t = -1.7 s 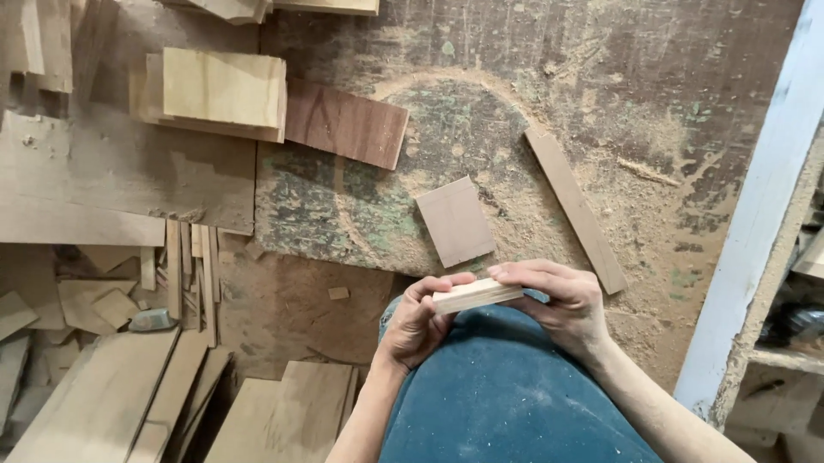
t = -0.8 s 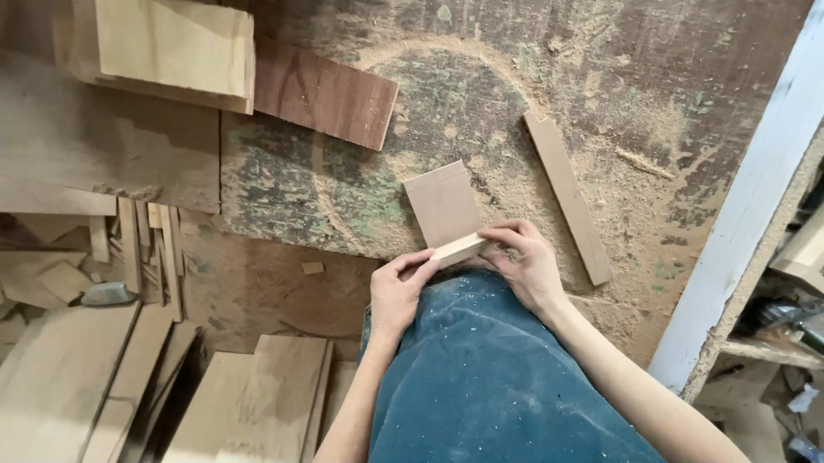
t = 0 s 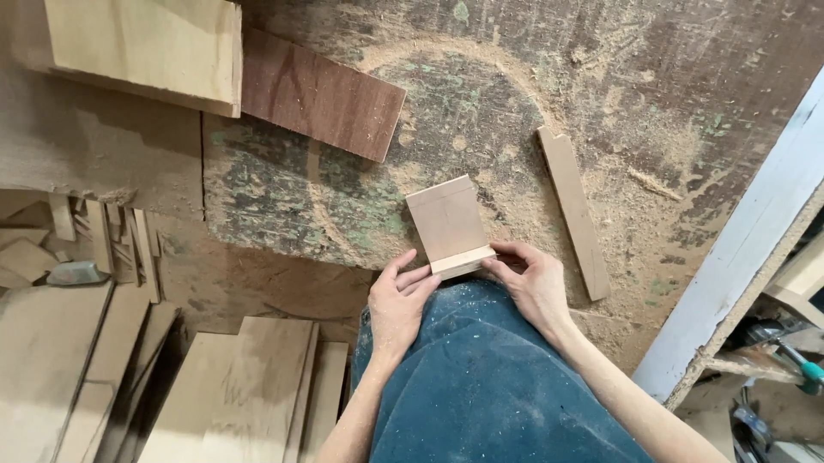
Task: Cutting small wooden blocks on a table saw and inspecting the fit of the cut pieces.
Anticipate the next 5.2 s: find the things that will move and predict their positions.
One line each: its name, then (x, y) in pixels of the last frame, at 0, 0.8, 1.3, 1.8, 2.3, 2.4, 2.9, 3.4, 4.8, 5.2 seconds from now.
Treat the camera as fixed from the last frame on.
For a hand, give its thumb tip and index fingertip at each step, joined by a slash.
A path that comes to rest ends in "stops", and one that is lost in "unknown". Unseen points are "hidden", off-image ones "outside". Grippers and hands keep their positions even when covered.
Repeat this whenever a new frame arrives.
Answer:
small plywood block: (463, 262) (461, 261) (460, 260) (461, 259) (461, 260) (462, 259) (464, 255) (463, 250) (498, 326) (542, 446)
square brown grooved panel: (447, 219) (448, 216) (448, 217) (449, 216) (450, 215) (450, 215) (451, 213) (450, 210) (475, 228) (492, 334)
left hand: (439, 281)/(413, 250) (436, 276)/(417, 246) (434, 275)/(412, 237) (433, 274)/(403, 231) (432, 274)/(409, 249) (432, 273)/(409, 252) (437, 269)/(408, 251) (435, 261)/(432, 250) (444, 297)/(456, 274) (482, 366)/(521, 334)
right hand: (484, 261)/(494, 240) (482, 259)/(495, 233) (482, 259)/(487, 238) (484, 259)/(488, 236) (480, 260)/(503, 234) (481, 260)/(504, 233) (483, 256)/(506, 227) (482, 252)/(494, 229) (526, 410)/(554, 331) outside

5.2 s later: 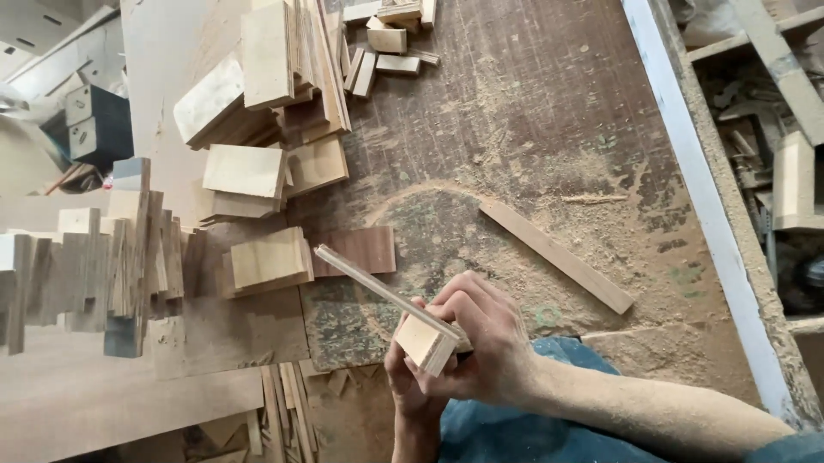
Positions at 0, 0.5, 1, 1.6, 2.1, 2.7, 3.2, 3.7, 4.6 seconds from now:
small plywood block: (425, 343) (445, 308) (468, 319) (469, 323) (463, 323) (461, 319) (463, 318) (459, 322) (474, 288)
square brown grooved panel: (380, 291) (417, 270) (452, 288) (451, 290) (447, 289) (445, 289) (447, 288) (446, 289) (456, 300)
left hand: (403, 324)/(426, 300) (438, 318)/(428, 320) (470, 321)/(447, 323) (453, 344)/(447, 327) (455, 335)/(441, 322) (443, 328)/(426, 322) (446, 327)/(430, 320) (446, 328)/(419, 317) (444, 297)/(440, 261)
right hand: (412, 356)/(434, 324) (464, 321)/(463, 277) (496, 318)/(492, 308) (496, 320)/(492, 311) (494, 321)/(492, 313) (477, 314)/(489, 289) (479, 312)/(490, 289) (486, 335)/(475, 317) (485, 303)/(488, 291)

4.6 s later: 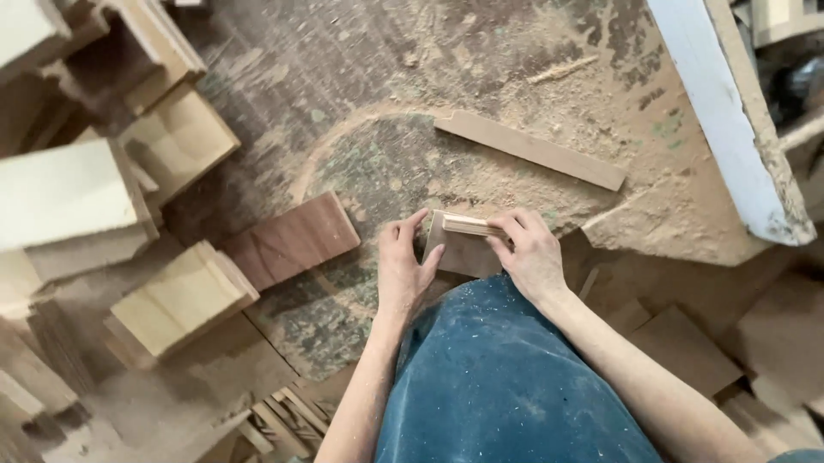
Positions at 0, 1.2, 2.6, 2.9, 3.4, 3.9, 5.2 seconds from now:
small plywood block: (471, 226) (489, 229) (474, 230) (476, 231) (476, 231) (482, 231) (490, 227)
left hand: (443, 251)/(424, 212) (439, 239)/(449, 216) (427, 238)/(440, 212) (427, 239)/(441, 214) (427, 241)/(441, 214) (430, 242)/(442, 213) (443, 256)/(433, 202)
right hand: (490, 238)/(490, 224) (519, 233)/(512, 221) (503, 241)/(500, 224) (504, 241)/(501, 223) (504, 240)/(501, 223) (514, 247)/(515, 231) (501, 231)/(505, 218)

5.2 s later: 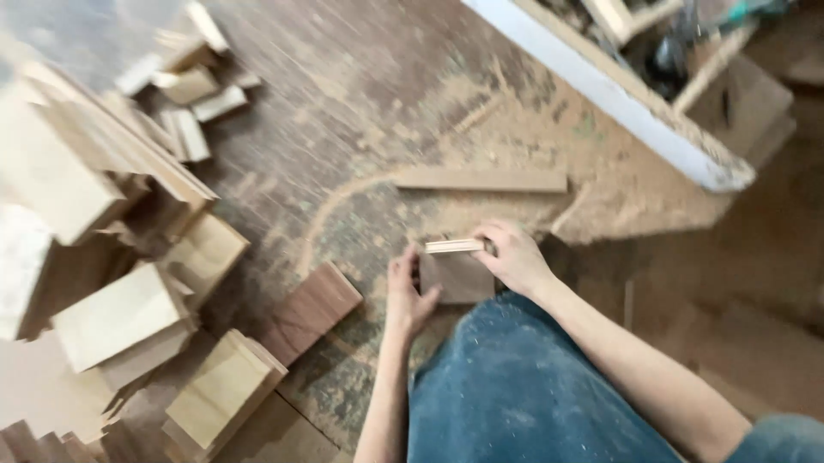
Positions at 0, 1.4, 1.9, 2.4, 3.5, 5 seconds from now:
small plywood block: (455, 246) outside hidden hidden hidden hidden
square brown grooved panel: (457, 275) hidden (293, 146) (432, 264) (446, 276) (440, 284)
small plywood block: hidden outside outside (456, 190) (446, 251) (434, 260)
right hand: (472, 250)/(473, 238) outside outside (469, 201)/(467, 181) (453, 267)/(467, 249) (450, 270)/(450, 257)

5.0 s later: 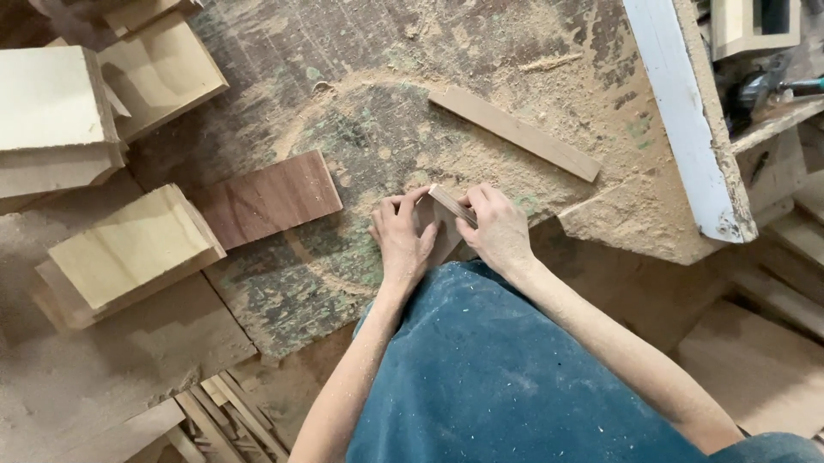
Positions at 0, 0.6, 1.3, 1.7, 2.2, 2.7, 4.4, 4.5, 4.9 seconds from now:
square brown grooved panel: (440, 231) (446, 229) (444, 231) (444, 230) (448, 222) (446, 216) hidden (351, 30) (355, 43)
small plywood block: (452, 205) (459, 206) (459, 206) (460, 206) (475, 157) (526, 35) hidden hidden hidden
small plywood block: hidden hidden hidden hidden hidden hidden outside outside (500, 51)
left hand: (439, 227)/(427, 192) (440, 225)/(428, 191) (442, 224)/(428, 189) (441, 223)/(428, 189) (456, 248)/(422, 186) (460, 244)/(416, 199) unknown
right hand: (457, 222)/(464, 209) (487, 232)/(482, 223) (478, 247)/(474, 227) (475, 245)/(472, 227) (478, 170)/(497, 167) (538, 36)/(533, 59) outside outside (510, 28)/(512, 47)

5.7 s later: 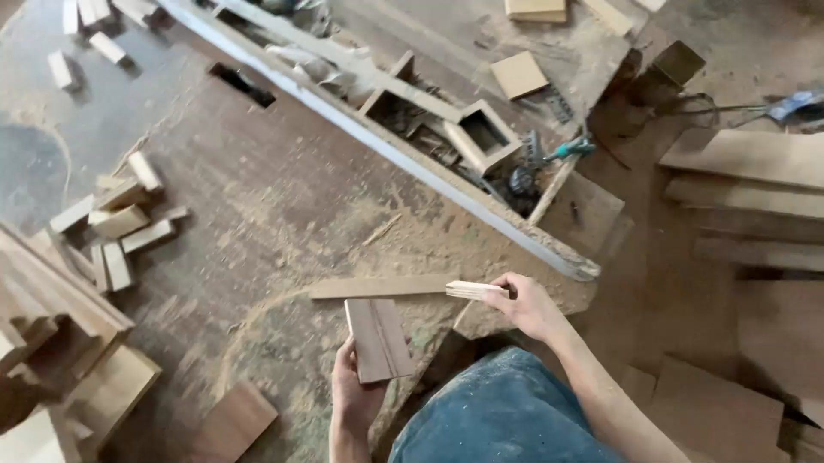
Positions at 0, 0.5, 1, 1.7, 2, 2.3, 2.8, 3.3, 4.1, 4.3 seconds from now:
square brown grooved panel: (379, 340) (472, 162) (410, 262) (514, 146) (498, 125) stops
small plywood block: (476, 292) (562, 268) (504, 194) (485, 181) stops
long notched wooden push stick: (386, 286) (386, 286) (386, 286) (386, 286) (386, 286) (386, 286) (366, 286) (376, 308) (579, 200) (583, 186)
pale yellow plywood board: outside outside outside outside outside outside outside outside (338, 172) (341, 180)
left hand: (358, 325)/(379, 321) (507, 149)/(490, 143) (437, 249)/(424, 248) (471, 285)/(460, 276) outside outside outside outside/(224, 428) (378, 209)/(358, 180) (342, 216)/(324, 153)
right hand: (480, 297)/(486, 294) (589, 262)/(585, 261) (548, 193)/(544, 174) (550, 167)/(536, 177) (499, 369)/(472, 350) (414, 320)/(403, 287) (396, 308)/(395, 286) (386, 330)/(380, 325) (593, 229)/(581, 239) (597, 215)/(585, 225)

